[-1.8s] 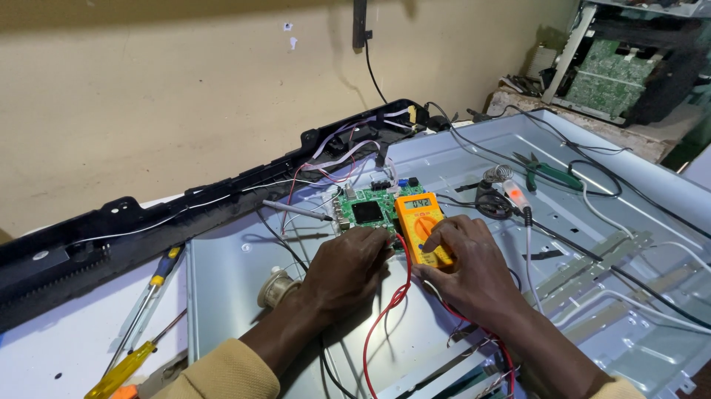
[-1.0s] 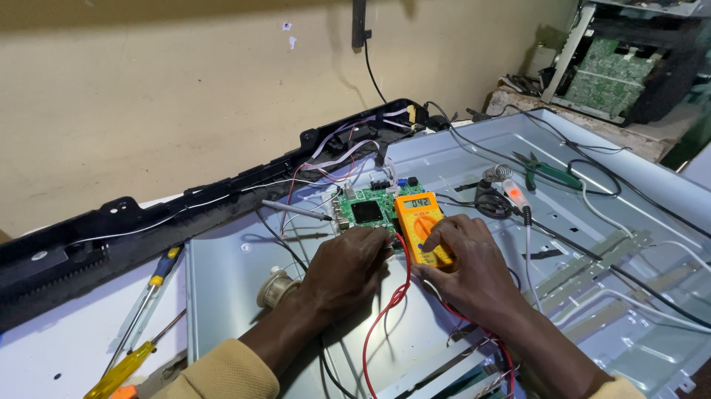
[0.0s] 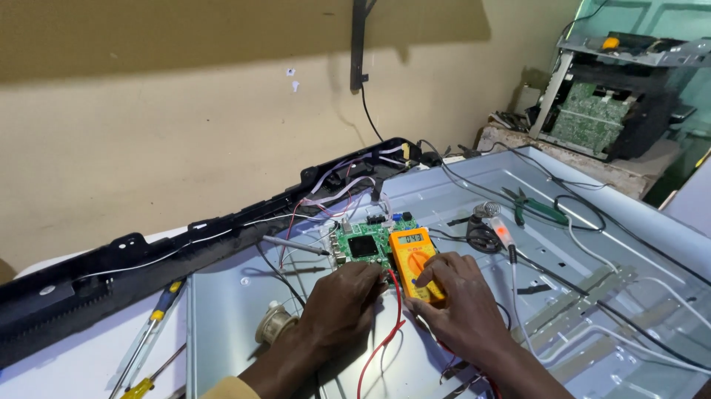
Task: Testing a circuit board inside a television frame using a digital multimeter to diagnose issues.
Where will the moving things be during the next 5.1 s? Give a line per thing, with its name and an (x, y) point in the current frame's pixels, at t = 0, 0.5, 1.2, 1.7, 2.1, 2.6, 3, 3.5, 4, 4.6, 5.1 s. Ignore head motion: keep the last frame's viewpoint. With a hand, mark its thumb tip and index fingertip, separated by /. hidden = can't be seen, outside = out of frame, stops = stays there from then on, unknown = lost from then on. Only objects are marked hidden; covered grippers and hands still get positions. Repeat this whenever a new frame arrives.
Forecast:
left hand: (376, 298)/(374, 292) (380, 287)/(382, 287) (380, 288)/(382, 288) (381, 295)/(382, 283) (373, 297)/(378, 290) (374, 299)/(376, 298) (373, 300)/(376, 296) (375, 302)/(388, 281) stops
right hand: (411, 303)/(419, 286) (415, 299)/(420, 284) (415, 303)/(420, 282) (411, 301)/(424, 285) (414, 297)/(424, 280) (412, 307)/(419, 279) (414, 298)/(425, 275) (400, 317)/(438, 345) (230, 393)/(189, 392) (233, 390)/(231, 386) (247, 381)/(223, 383)

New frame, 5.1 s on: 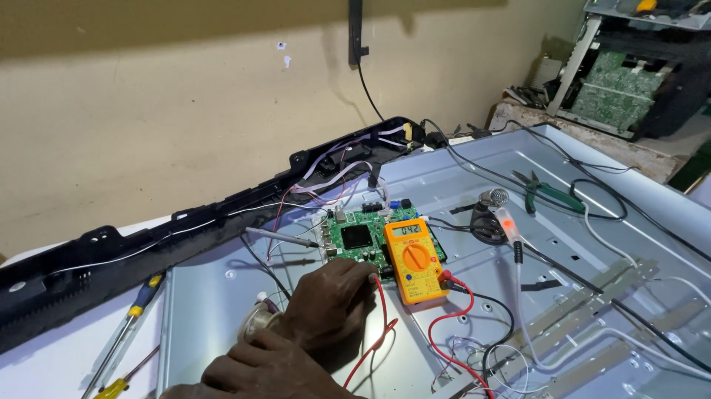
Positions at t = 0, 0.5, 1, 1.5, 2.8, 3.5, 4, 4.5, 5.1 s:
right hand: (224, 381)/(196, 385) outside/(208, 367) (228, 396)/(250, 355) (228, 396)/(248, 352) (396, 290)/(401, 238) (387, 307)/(410, 242) (385, 309)/(415, 246) (385, 308)/(422, 258) (392, 304)/(425, 265)

